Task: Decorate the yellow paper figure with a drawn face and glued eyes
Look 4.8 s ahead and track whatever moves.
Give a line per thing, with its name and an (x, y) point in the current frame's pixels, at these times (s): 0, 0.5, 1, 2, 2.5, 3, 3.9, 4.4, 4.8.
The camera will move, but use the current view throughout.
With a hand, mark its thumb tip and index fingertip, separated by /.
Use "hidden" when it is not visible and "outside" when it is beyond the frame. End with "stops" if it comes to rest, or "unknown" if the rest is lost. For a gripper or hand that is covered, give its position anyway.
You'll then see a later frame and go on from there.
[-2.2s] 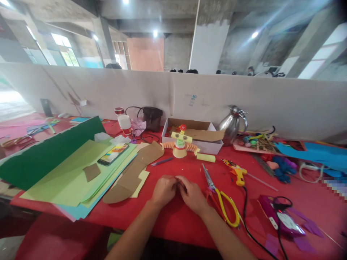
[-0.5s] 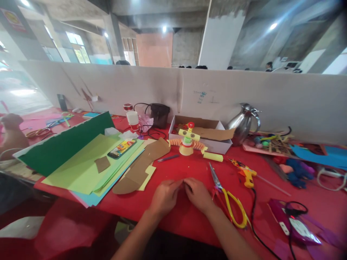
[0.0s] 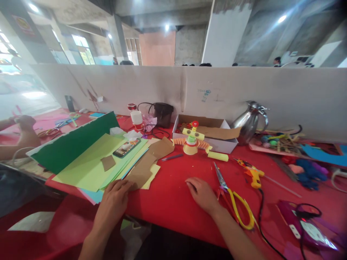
brown cardboard piece with rounded end: (139, 173) (137, 174) (163, 175) (159, 168) (159, 170) (161, 168) (160, 169) (161, 168) (159, 162)
left hand: (124, 191)/(134, 183) (120, 187)/(125, 182) (136, 180)/(135, 170) (161, 166)/(159, 161) (163, 169)/(161, 165) (165, 171)/(155, 175) (164, 169)/(166, 167) (167, 171)/(168, 170) (166, 170)/(166, 171)
right hand: (189, 184)/(184, 183) (189, 181)/(184, 181) (178, 170)/(179, 166) (171, 181)/(163, 179) (169, 184)/(162, 178) (169, 183)/(161, 178) (167, 185)/(160, 178) (167, 184)/(161, 178) (169, 181)/(162, 179)

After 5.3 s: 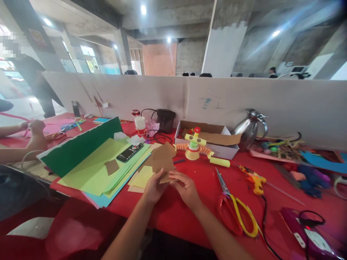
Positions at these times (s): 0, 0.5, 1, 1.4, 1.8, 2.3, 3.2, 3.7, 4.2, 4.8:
brown cardboard piece with rounded end: (163, 164) (162, 165) (158, 158) (163, 166) (164, 159) (166, 163) (161, 165) (163, 160) (166, 159) (170, 160)
left hand: (165, 169)/(167, 168) (169, 172)/(166, 170) (160, 164)/(159, 159) (166, 169)/(164, 166) (167, 170)/(164, 167) (171, 175)/(169, 169) (161, 164)/(157, 163) (157, 161)/(156, 160) (163, 161)/(159, 159) (166, 168)/(164, 163)
right hand: (170, 182)/(169, 177) (171, 178)/(169, 182) (176, 176)/(180, 165) (170, 175)/(168, 176) (173, 166)/(176, 175) (176, 166)/(177, 174) (174, 168)/(173, 180) (186, 165)/(189, 154) (170, 160)/(172, 164) (179, 157)/(178, 156)

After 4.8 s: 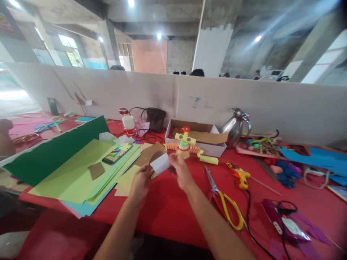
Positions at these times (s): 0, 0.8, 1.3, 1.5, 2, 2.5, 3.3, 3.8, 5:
brown cardboard piece with rounded end: (159, 162) (149, 170) (144, 186) (145, 178) (142, 178) (142, 178) (143, 179) (155, 169) (146, 181)
left hand: (155, 171)/(153, 166) (148, 171)/(141, 164) (140, 179)/(141, 170) (138, 169)/(138, 162) (169, 181)/(171, 173) unknown
right hand: (168, 159)/(168, 157) (175, 158)/(178, 150) (171, 172)/(168, 174) (169, 175)/(165, 177) (167, 171)/(160, 175) (161, 177)/(155, 165) (184, 154)/(187, 141) (164, 192)/(156, 175) (155, 191)/(154, 184)

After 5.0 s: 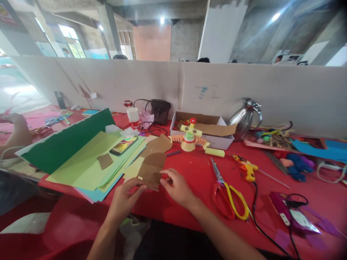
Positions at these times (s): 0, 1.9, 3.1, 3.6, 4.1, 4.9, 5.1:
brown cardboard piece with rounded end: (152, 171) (156, 144) stops
red and white paper cup: hidden (139, 96) (187, 163) (186, 163) (183, 161) (206, 125) (207, 125)
left hand: (147, 186)/(146, 188) (132, 101)/(130, 101) unknown
right hand: (161, 181)/(160, 174) (164, 177)/(164, 167) (183, 169)/(189, 154) (181, 172)/(190, 156) (181, 171)/(190, 157) (208, 133)/(211, 120) (209, 132)/(212, 119)

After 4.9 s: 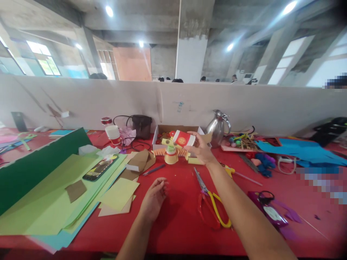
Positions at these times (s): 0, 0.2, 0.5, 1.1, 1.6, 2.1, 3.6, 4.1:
red and white paper cup: (184, 139) (184, 139) (176, 153) (159, 183) (168, 190) (168, 189) (161, 184) (161, 184)
left hand: (166, 183)/(165, 180) (164, 182)/(164, 179) (161, 180)/(156, 168) (149, 175)/(156, 174) (163, 187)/(164, 173) (162, 184)/(165, 174) (154, 179)/(158, 177) (153, 179)/(158, 176)
right hand: (185, 147)/(188, 133) (186, 146)/(188, 133) (179, 164)/(179, 146) (166, 183)/(164, 175) (169, 186)/(166, 184) (168, 184)/(166, 183) (172, 178)/(167, 176) (172, 177)/(168, 181)

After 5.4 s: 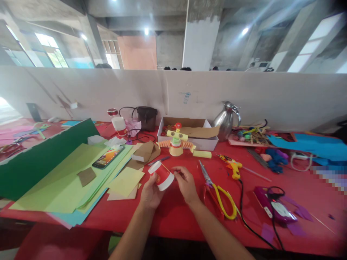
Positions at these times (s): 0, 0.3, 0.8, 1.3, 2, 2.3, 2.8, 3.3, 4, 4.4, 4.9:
red and white paper cup: (162, 176) (167, 174) (174, 176) (177, 176) (176, 176) (176, 176) (175, 176) (177, 175) (177, 176) (177, 177) (176, 179)
left hand: (158, 172)/(160, 168) (167, 177)/(165, 165) (170, 177)/(169, 166) (162, 175)/(164, 179) (161, 182)/(162, 174) (162, 181)/(165, 176) (162, 181)/(165, 178) (181, 180)/(177, 166) (184, 183)/(177, 165) (183, 183)/(176, 166) (129, 160)/(118, 161)
right hand: (175, 171)/(172, 169) (167, 177)/(170, 164) (169, 175)/(173, 166) (175, 172)/(181, 163) (173, 174)/(180, 164) (171, 174)/(180, 166) (171, 175)/(179, 166) (184, 166)/(184, 168) (188, 166)/(180, 167) stops

